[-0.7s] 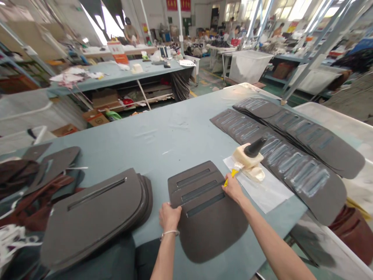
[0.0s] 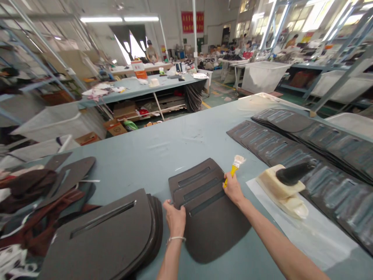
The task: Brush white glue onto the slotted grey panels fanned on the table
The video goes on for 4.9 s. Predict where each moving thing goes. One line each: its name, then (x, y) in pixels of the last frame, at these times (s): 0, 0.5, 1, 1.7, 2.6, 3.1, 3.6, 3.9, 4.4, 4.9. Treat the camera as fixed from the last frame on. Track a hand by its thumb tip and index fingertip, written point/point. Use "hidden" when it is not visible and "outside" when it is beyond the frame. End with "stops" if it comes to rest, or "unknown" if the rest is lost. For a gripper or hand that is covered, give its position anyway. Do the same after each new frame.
yellow-handled glue brush: (233, 171) (233, 169) (214, 241) (245, 197) (345, 238) (333, 223) (322, 243) (195, 244) outside (131, 204)
fanned bunch of slotted grey panels: (196, 182) (193, 175) stops
slotted grey panel: (215, 220) (211, 210) (204, 196) stops
dark green fabric piece: hidden hidden outside (218, 240) (217, 228) stops
left hand: (181, 206)/(171, 200) (177, 214)/(169, 208) outside (213, 276)/(209, 252) outside unknown
right hand: (226, 184)/(225, 178) (225, 178)/(225, 174) (203, 266)/(209, 261) (248, 216)/(238, 208) (341, 237)/(331, 229) (336, 223)/(329, 221) (320, 246)/(315, 240) (189, 252)/(197, 234) outside (128, 205)/(136, 205)

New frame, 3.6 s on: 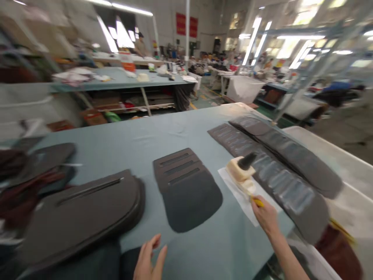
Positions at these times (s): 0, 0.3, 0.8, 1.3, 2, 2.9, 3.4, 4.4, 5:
yellow-handled glue brush: (254, 199) (172, 194) outside (123, 174) (76, 243) (22, 211) (121, 188) hidden (220, 174)
slotted grey panel: (82, 215) (82, 215) (82, 215) (82, 215) (82, 215) (82, 215) (75, 218) (144, 225) (192, 202)
right hand: (252, 200)/(252, 199) (168, 196)/(174, 191) outside (120, 173)/(126, 175) (69, 243)/(76, 245) (25, 208)/(31, 207) (115, 190)/(119, 185) unknown

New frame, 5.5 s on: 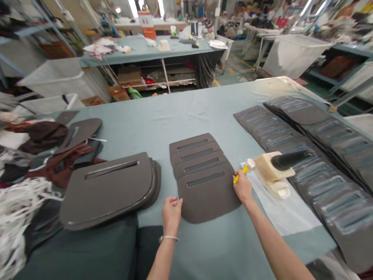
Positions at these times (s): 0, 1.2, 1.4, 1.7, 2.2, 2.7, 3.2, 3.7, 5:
yellow-handled glue brush: (243, 171) (240, 169) (241, 169) (241, 169) (241, 169) (244, 171) (159, 235) (199, 209) (138, 180)
slotted grey panel: (209, 192) (209, 193) (210, 192) (211, 191) (209, 193) (210, 183) stops
dark green fabric piece: (79, 251) (79, 251) (79, 251) (79, 251) (79, 251) (79, 251) outside (155, 244) (211, 211)
left hand: (181, 199)/(176, 199) (183, 199)/(178, 198) (183, 199)/(178, 197) (182, 200)/(178, 198) (183, 199)/(178, 198) (147, 233)/(137, 228) (118, 269)/(122, 257) (120, 250)/(114, 250) (100, 218)/(97, 206)
right hand: (235, 177)/(236, 175) (236, 177)/(234, 174) (235, 177)/(235, 174) (235, 176)/(235, 174) (236, 177)/(235, 174) (232, 178)/(234, 176) (144, 264)/(151, 250) (198, 226)/(193, 224) (131, 186)/(136, 179)

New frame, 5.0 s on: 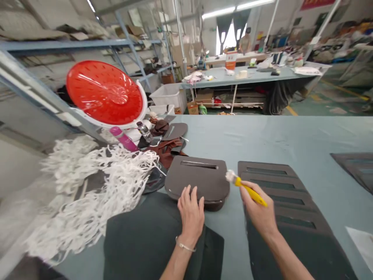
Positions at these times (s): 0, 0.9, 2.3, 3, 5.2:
yellow-handled glue brush: (246, 187) (228, 163) (212, 172) (238, 173) outside
slotted grey panel: (198, 179) (198, 179) (198, 179) (193, 179) (287, 240)
left hand: (200, 201)/(199, 191) (187, 197)/(191, 188) (173, 186)/(175, 179) (182, 182)/(182, 179) unknown
right hand: (243, 190)/(241, 185) (227, 160)/(228, 164) (207, 168)/(207, 171) (233, 171)/(235, 169) outside

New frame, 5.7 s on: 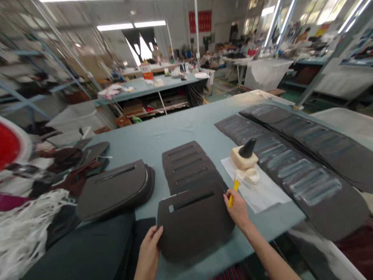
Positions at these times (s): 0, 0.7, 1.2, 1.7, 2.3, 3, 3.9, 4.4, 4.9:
yellow-handled glue brush: (234, 190) (227, 175) (227, 175) (227, 174) (225, 174) (224, 172) stops
slotted grey panel: (195, 222) (198, 200) (198, 199) (198, 199) (197, 199) (198, 198) (198, 198) (196, 199) (197, 201)
left hand: (162, 230)/(163, 229) (175, 212)/(172, 213) (174, 211)/(172, 205) (174, 211)/(172, 207) (175, 211)/(172, 206) (173, 208)/(172, 204) (173, 209)/(172, 204) (173, 209)/(173, 204) (171, 211)/(170, 204)
right hand: (225, 196)/(226, 199) (223, 182)/(221, 182) (222, 182)/(221, 181) (223, 182)/(221, 180) (223, 183)/(220, 179) (220, 180)/(219, 177) stops

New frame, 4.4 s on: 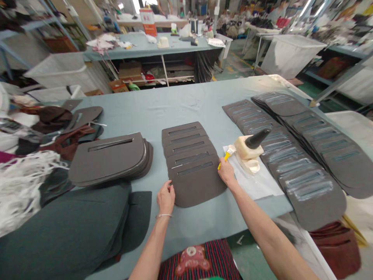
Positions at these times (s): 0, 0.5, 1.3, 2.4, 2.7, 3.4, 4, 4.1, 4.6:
yellow-handled glue brush: (226, 158) (226, 156) (169, 182) (228, 170) (219, 162) (37, 166) (108, 129) (126, 125) (127, 153)
slotted grey panel: (197, 180) (199, 182) (138, 162) stops
dark green fabric piece: (64, 229) (64, 229) (88, 236) (201, 197) (194, 199) (141, 189) (77, 177) stops
left hand: (172, 186)/(172, 181) (170, 187)/(169, 181) (146, 214)/(151, 208) (183, 213)/(186, 200) (170, 201)/(169, 189) (90, 178)/(86, 170) (86, 177)/(87, 168) stops
right hand: (223, 168)/(221, 163) (223, 166)/(221, 161) (160, 199)/(162, 193) (227, 179)/(222, 175) (209, 169)/(212, 163) (33, 167)/(37, 166) (105, 127)/(110, 132) (123, 123)/(127, 128) (123, 151)/(129, 155)

